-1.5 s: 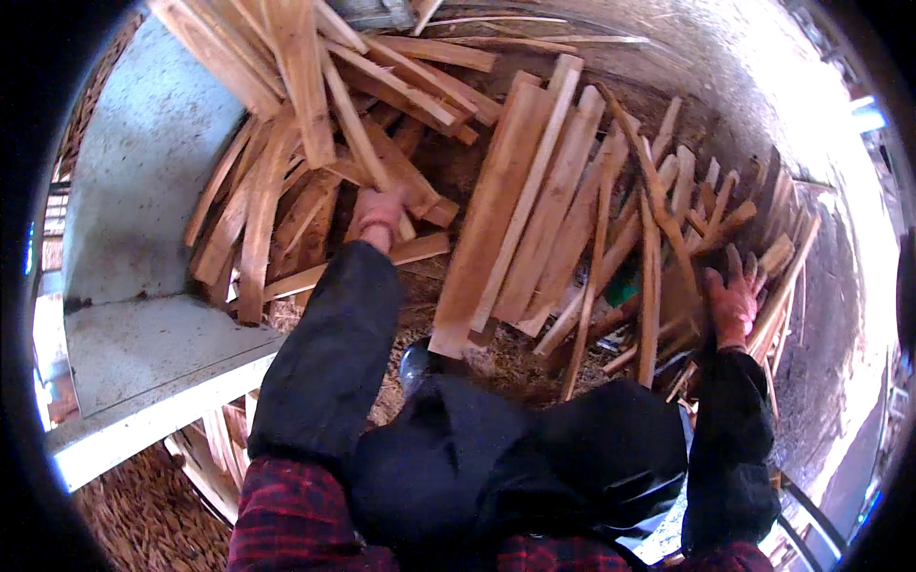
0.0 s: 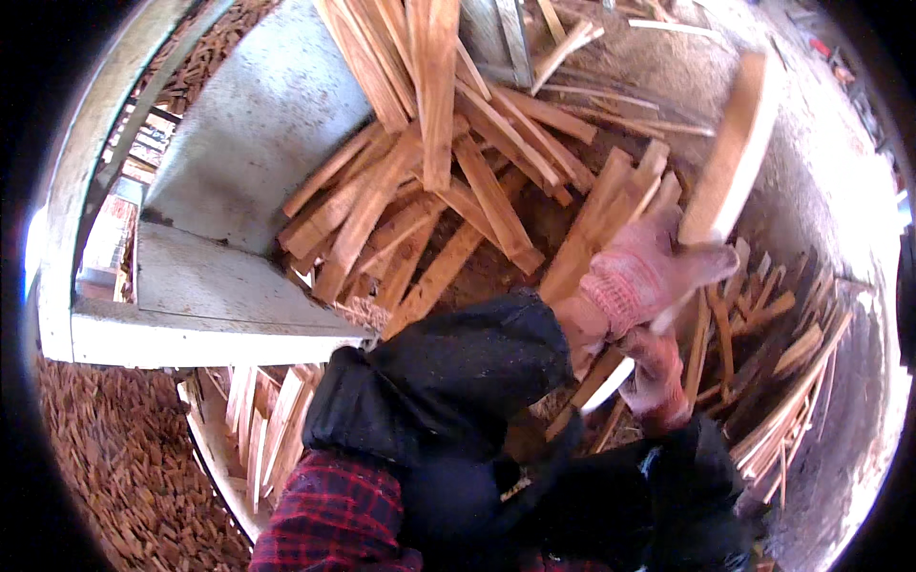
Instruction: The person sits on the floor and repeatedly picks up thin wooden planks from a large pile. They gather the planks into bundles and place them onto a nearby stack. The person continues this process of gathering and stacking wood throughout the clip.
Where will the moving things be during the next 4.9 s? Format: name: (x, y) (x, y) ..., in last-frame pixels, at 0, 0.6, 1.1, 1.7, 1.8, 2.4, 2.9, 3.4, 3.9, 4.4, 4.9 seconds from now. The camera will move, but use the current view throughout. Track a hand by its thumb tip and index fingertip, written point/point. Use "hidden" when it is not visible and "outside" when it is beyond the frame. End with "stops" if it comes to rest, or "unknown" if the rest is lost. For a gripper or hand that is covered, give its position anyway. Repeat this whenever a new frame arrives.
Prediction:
narrow wooden slat: (701, 222) (774, 334) (782, 327) stops
pair of wide wooden planks: (437, 86) (418, 60) (446, 122) (607, 254) (604, 254) (594, 272) stops
handful of flat wooden planks: (494, 200) (494, 200) (494, 200) (494, 200) (494, 200) (494, 200) (483, 203) (447, 207) (408, 328) (594, 207) (608, 240)
left hand: (703, 252)/(679, 230) (459, 130)/(414, 117) (468, 150)/(458, 139) (583, 306)/(580, 270) (577, 297)/(566, 262) (519, 224)/(485, 224) (502, 225)/(498, 236) (417, 238)/(434, 237) (312, 380)/(360, 374) (527, 319)/(501, 272) (536, 214)/(513, 221)
right hand: (628, 336)/(647, 289) (751, 382)/(792, 367) (754, 374)/(789, 361) (754, 366)/(791, 358) (753, 366)/(791, 356) (757, 367)/(787, 360) (756, 367)/(786, 360) (755, 364)/(785, 356) (750, 360)/(784, 350) (752, 359)/(787, 351) (755, 367)/(786, 361)

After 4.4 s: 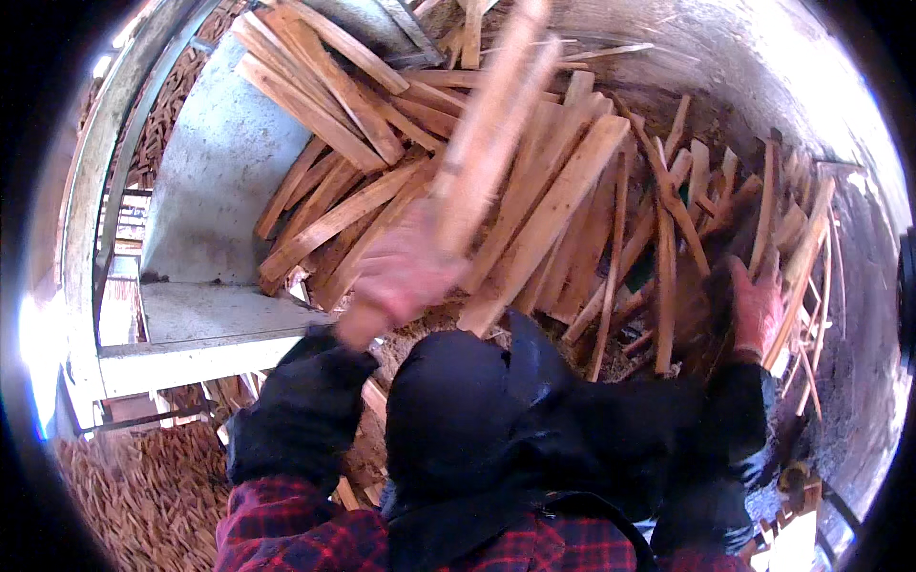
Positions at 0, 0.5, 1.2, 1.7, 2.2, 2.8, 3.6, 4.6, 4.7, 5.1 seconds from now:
handful of flat wooden planks: (484, 143) (508, 168) (508, 168) (508, 168) (508, 168) hidden hidden hidden hidden hidden
rough-edged wooden slat: hidden (392, 121) (443, 127) (600, 153) (715, 222) stops
knotty wooden plank: hidden (381, 227) (381, 227) (381, 227) (470, 242) (533, 204) hidden hidden hidden hidden
large bundle of wooden planks: (551, 222) (551, 222) (551, 222) (551, 222) (551, 222) (545, 220) (553, 210) (550, 206) (546, 219) (498, 213)
left hand: (464, 263)/(436, 228) (484, 172)/(470, 185) (451, 125)/(475, 134) (620, 287)/(638, 269) (427, 273)/(420, 229) (504, 173)/(496, 195) (499, 180)/(526, 194) (497, 190)/(532, 208) (489, 199)/(525, 215) (454, 269)/(490, 282)
right hand: (739, 263)/(778, 247) (745, 271)/(780, 259) (743, 272)/(782, 261) (638, 172)/(629, 152) (710, 237)/(732, 217) (596, 232)/(613, 249) (581, 235)/(594, 215) (584, 203)/(565, 208) (580, 209)/(560, 212) (555, 211)/(533, 208)

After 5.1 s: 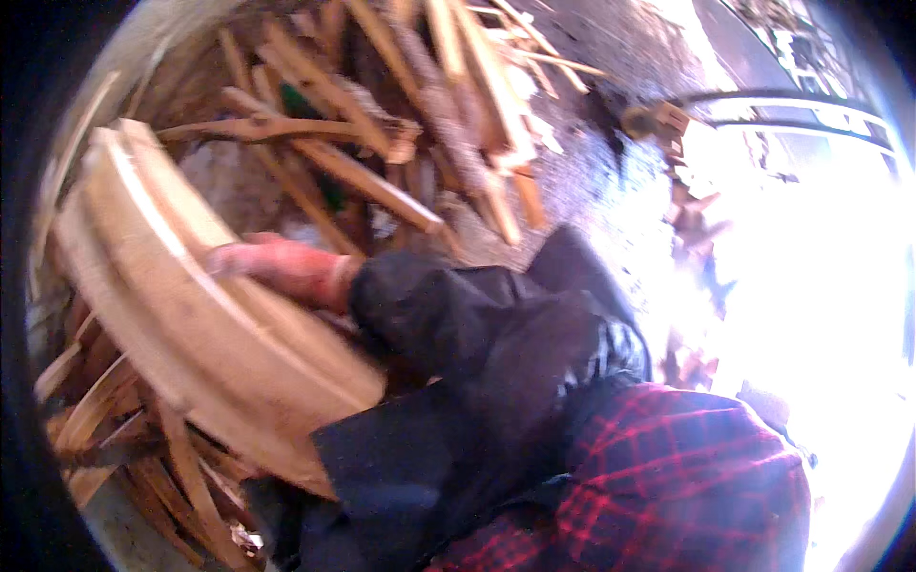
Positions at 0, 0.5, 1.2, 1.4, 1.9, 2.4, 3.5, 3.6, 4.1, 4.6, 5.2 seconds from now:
large bundle of wooden planks: (208, 315) (587, 265) (781, 262) (738, 228) (708, 170) (708, 170) hidden hidden hidden hidden hidden
dark bark-covered slat: (77, 429) (77, 429) (77, 429) (77, 429) (77, 429) (77, 429) (77, 429) (73, 451) hidden outside hidden
left hand: (248, 393)/(277, 354) (380, 549)/(403, 458) (829, 210)/(801, 224) (782, 186)/(749, 178) (673, 247)/(626, 242) (462, 452)/(444, 443) (112, 416)/(117, 428) (105, 424)/(109, 432) (77, 390)/(92, 371) (109, 356)/(103, 344) (84, 439)/(84, 440)
right hand: (216, 265)/(211, 279) (729, 309)/(629, 281) (807, 291)/(799, 267) (785, 249)/(765, 241) (721, 225)/(706, 218) (645, 189)/(646, 175) (585, 367)/(581, 350) (544, 392)/(541, 369) (194, 431)/(191, 314) (499, 116)/(513, 74) (337, 390)/(355, 351)

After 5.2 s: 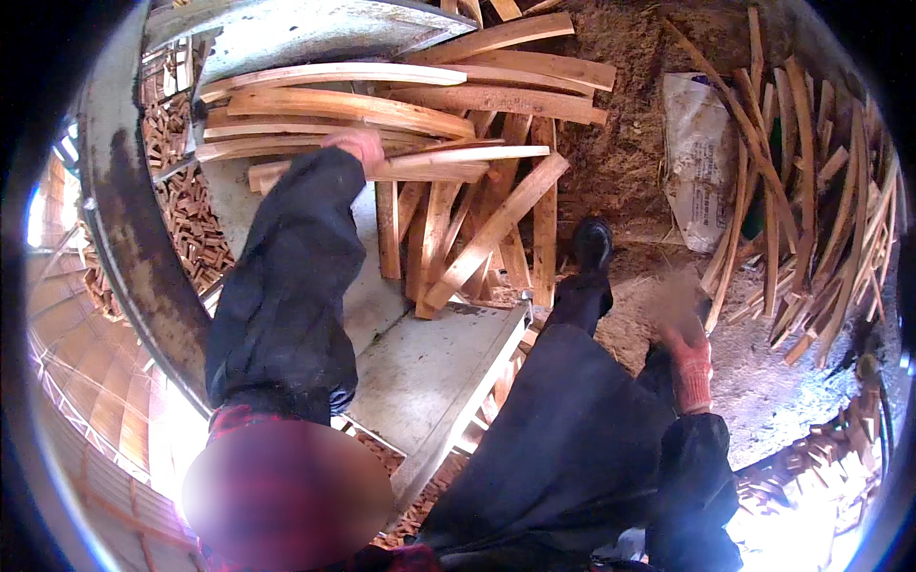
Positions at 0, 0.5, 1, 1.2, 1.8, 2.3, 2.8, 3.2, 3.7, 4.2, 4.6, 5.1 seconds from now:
bark-edged wooden plank: (401, 163) (607, 245) (834, 181) (806, 171) stops
wide light wooden plank: (351, 107) (351, 107) (351, 107) (366, 97) (534, 180) (688, 301) (667, 197) (672, 191) (670, 198) (656, 175) stops
flat brown wooden plank: hidden (480, 218) (480, 218) (480, 218) (480, 218) (480, 218) (482, 223) (512, 229) (534, 172) (679, 199) (671, 182) (671, 182)
left hand: (381, 154)/(373, 151) (578, 282)/(580, 268) (402, 113)/(397, 95) (364, 123)/(367, 92) (513, 170)/(516, 182) (683, 269)/(671, 248) (501, 225)/(459, 194) (524, 245)/(494, 207) (546, 202)/(511, 176) (668, 204)/(652, 174) (583, 96)/(574, 100) (537, 122)/(538, 132)
right hand: (666, 329)/(680, 311) (579, 331)/(568, 314) (823, 276)/(835, 257) (783, 300)/(793, 280) (616, 317)/(629, 287) (674, 338)/(664, 297) (667, 208)/(687, 205) (674, 198)/(693, 195) (672, 200)/(692, 195) (664, 187)/(688, 166) (653, 180)/(698, 166) (655, 178)/(683, 175)

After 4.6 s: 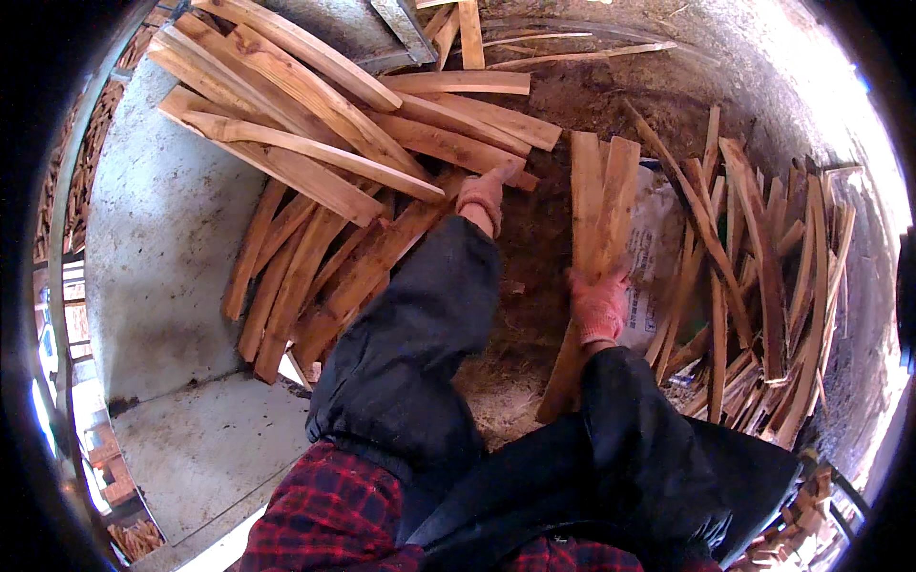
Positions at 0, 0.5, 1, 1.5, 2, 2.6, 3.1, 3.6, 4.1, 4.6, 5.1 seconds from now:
thin wavy wooden strip: (315, 147) (325, 138) (421, 177) (782, 242) (679, 213) (679, 213) (679, 213) hidden hidden hidden hidden
handful of light wooden planks: (272, 154) (272, 154) (272, 154) (272, 154) (256, 150) (273, 104) (354, 158) (561, 274) (561, 260) (552, 285) (552, 285)
long brown wooden plank: hidden hidden hidden (365, 262) (365, 262) (365, 262) (365, 262) (365, 262) (386, 252) (418, 235) (556, 261)
left hand: (512, 160)/(499, 173) (451, 169)/(447, 191) (487, 222)/(480, 211) (560, 259)/(544, 229) (294, 156)/(281, 162) (294, 108)/(289, 114) (380, 162)/(387, 152) (569, 332)/(549, 295) (398, 279)/(374, 228) (430, 254)/(405, 215) (563, 284)/(551, 241)
right hand: (570, 271)/(626, 259) (571, 272)/(604, 275) (566, 250)/(604, 239) (755, 250)/(774, 238) (584, 268)/(631, 238) (590, 272)/(631, 247) (588, 257)/(626, 237) (597, 240)/(646, 239) (588, 247)/(633, 243) (606, 256)/(627, 245) (591, 250)/(640, 224)

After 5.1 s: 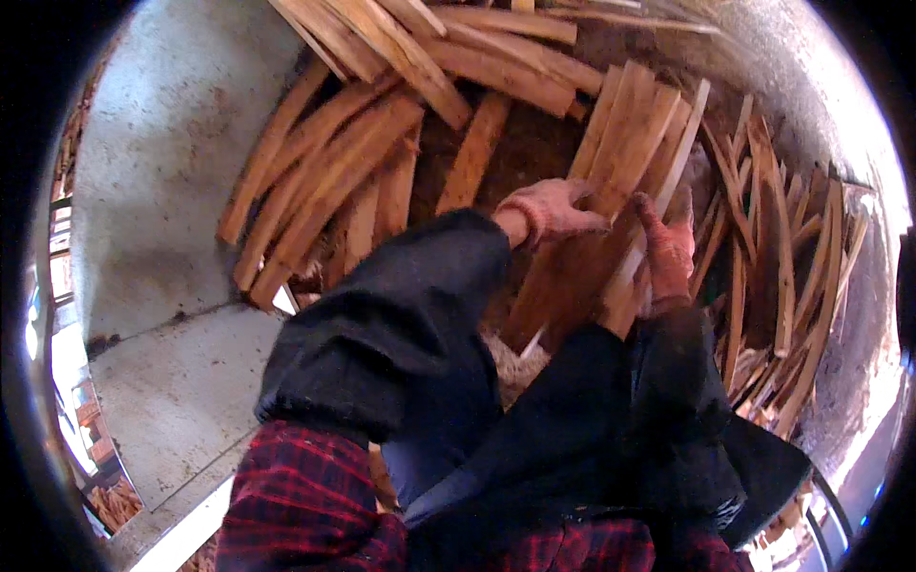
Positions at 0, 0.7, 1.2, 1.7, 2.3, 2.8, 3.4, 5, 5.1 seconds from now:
handful of knotty wooden planks: (401, 50) (366, 28) outside (382, 20) (588, 176) stops
smooth wooden plank: hidden hidden hidden hidden hidden (425, 213) (468, 148) (565, 170) (565, 170)
left hand: (604, 228)/(590, 187) (401, 37)/(385, 42) outside/(283, 9) (403, 1)/(378, 3) (609, 240)/(589, 198) (413, 248)/(393, 203) (459, 217)/(426, 187) (570, 138)/(553, 123) (552, 115)/(535, 104)
right hand: (632, 201)/(677, 188) (595, 181)/(647, 163) (594, 188)/(644, 170) (597, 181)/(646, 162) (604, 161)/(653, 152) (587, 169)/(642, 152) (605, 183)/(643, 163) (587, 160)/(631, 118) (583, 162)/(625, 118)

